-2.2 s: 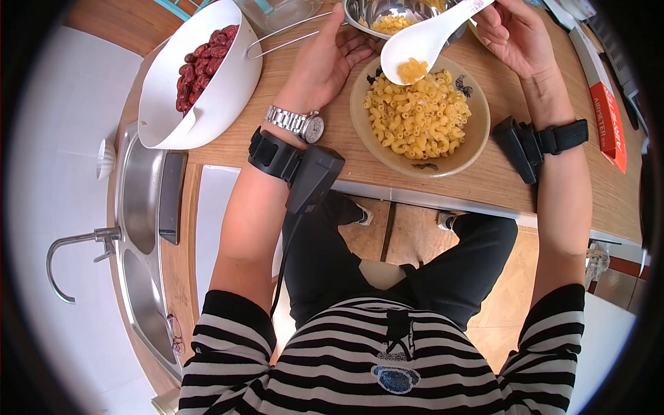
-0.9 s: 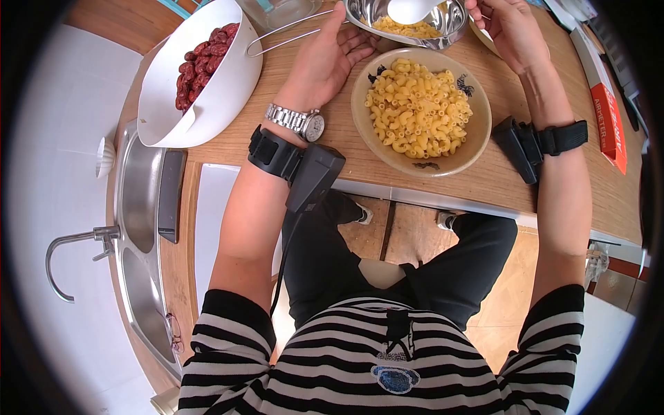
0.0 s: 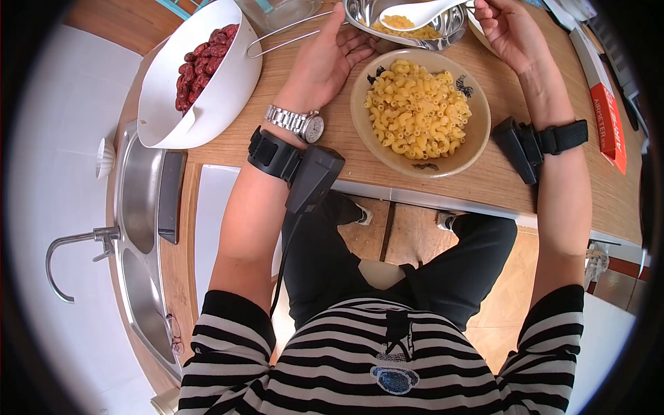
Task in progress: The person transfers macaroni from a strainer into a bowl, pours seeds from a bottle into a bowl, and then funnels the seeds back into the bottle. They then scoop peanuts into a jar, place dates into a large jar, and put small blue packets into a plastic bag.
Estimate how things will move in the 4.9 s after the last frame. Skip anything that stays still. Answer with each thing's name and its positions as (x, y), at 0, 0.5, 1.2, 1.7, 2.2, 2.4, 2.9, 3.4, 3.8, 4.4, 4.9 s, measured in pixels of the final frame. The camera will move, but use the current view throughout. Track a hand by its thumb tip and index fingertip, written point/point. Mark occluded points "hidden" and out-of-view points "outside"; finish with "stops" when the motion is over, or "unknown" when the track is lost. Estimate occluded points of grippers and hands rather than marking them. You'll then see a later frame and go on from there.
white plastic spoon: (419, 12) (417, 3) (426, 42) (414, 3) (418, 19) (425, 24) (419, 11) (415, 9) (432, 39) (427, 44) (401, 12)
right hand: outside outside outside outside outside/(455, 3) outside/(461, 4) outside outside outside outside outside

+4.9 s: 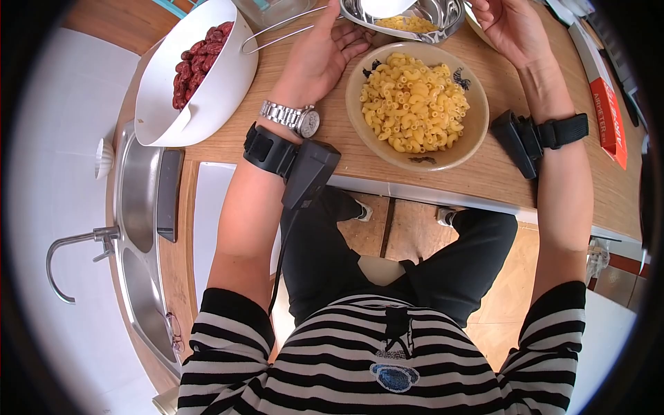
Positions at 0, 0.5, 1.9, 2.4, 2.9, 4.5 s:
white plastic spoon: (396, 5) (420, 5) (411, 20) (411, 14) (422, 41) (421, 14)

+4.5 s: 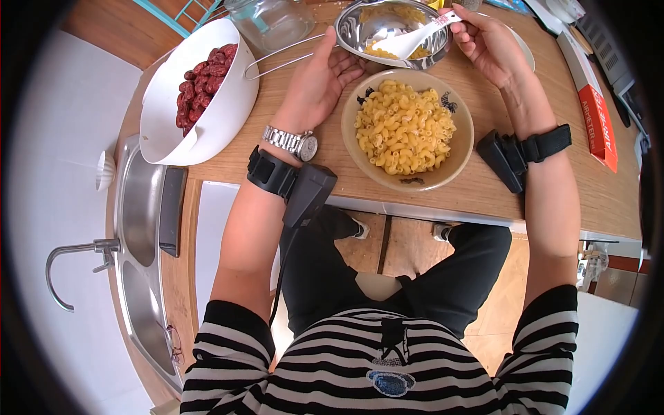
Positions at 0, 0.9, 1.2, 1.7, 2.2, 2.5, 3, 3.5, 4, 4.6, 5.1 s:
white plastic spoon: (411, 39) (413, 58) (419, 45) (428, 24) (433, 25) (433, 27) (428, 4) (436, 8) (424, 6) (430, 7) (432, 8)
stainless steel bowl: hidden (393, 33) (396, 32) (401, 31) (401, 31) (401, 31) (401, 31) (398, 32) (394, 31) (396, 31) (387, 16)
right hand: (459, 8)/(450, 17) outside/(468, 15) outside/(478, 9) outside outside outside outside outside outside outside outside

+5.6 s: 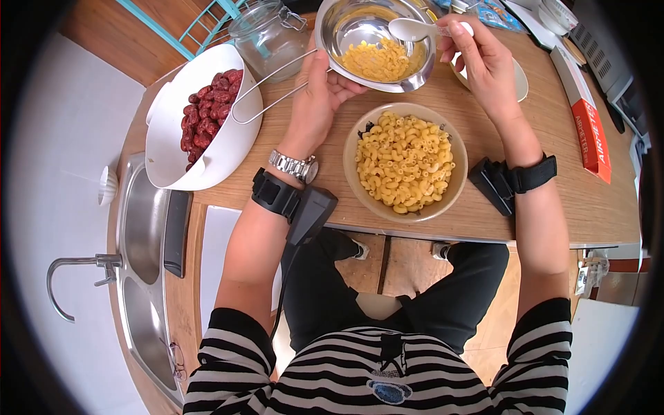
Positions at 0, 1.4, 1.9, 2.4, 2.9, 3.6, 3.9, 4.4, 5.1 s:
white plastic spoon: (423, 30) (415, 51) (412, 45) (424, 51) (402, 66) (419, 81) (408, 83) (423, 44) (401, 69)
stainless steel bowl: (376, 40) (382, 52) stops
left hand: (322, 51)/(343, 49) (325, 55)/(349, 55) (325, 56)/(352, 64) (325, 56)/(353, 65) (324, 56)/(353, 66) (325, 55)/(347, 54) (324, 56)/(343, 51) (327, 57)/(350, 57) (326, 56)/(351, 56)
right hand: (457, 27)/(440, 23) (470, 25)/(451, 28) (472, 23)/(449, 27) (448, 37)/(438, 35) (449, 39)/(434, 45) (470, 32)/(444, 38) (468, 40)/(440, 46) (454, 26)/(446, 33) (446, 41)/(430, 45)

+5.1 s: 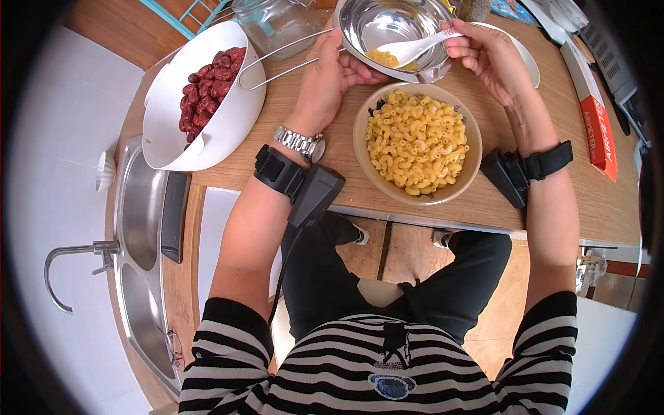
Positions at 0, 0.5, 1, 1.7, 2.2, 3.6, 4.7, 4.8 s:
white plastic spoon: (413, 49) (421, 42) (418, 57) (430, 37) (414, 51) (418, 44) (416, 60) (416, 65)
left hand: (336, 31)/(361, 33) (335, 31)/(360, 36) (334, 31)/(358, 33) (336, 32)/(360, 36) (335, 32)/(360, 38) (341, 32)/(371, 45) (341, 28)/(370, 31) (341, 29)/(372, 37)
right hand: (461, 24)/(444, 26) (480, 9)/(464, 14) (479, 19)/(456, 25) (462, 13)/(451, 19) (460, 23)/(442, 26) (474, 10)/(460, 18) (471, 11)/(450, 17) (469, 11)/(449, 18)

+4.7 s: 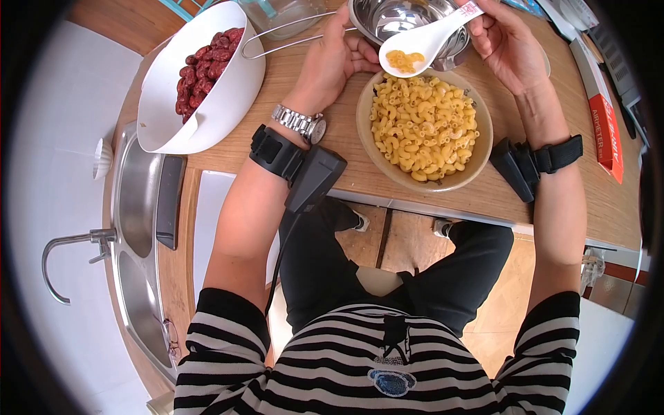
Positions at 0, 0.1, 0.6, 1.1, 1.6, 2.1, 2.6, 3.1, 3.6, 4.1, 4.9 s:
white plastic spoon: (425, 40) (426, 45) (426, 49) (425, 39) (429, 53) (446, 9) (454, 23) (423, 37) (432, 20) (433, 12) (431, 36)
left hand: (346, 5)/(376, 10) (346, 6)/(378, 16) (344, 6)/(377, 20) (345, 8)/(378, 18) (347, 12)/(378, 23) (342, 10)/(374, 28) (340, 10)/(371, 24) (338, 13)/(371, 16) (339, 11)/(365, 5) (338, 12)/(365, 6) (341, 6)/(375, 10)
right hand: outside outside outside/(460, 2) outside (498, 0)/(472, 2) outside outside/(474, 11) (469, 9)/(453, 11) outside outside (469, 4)/(461, 17)

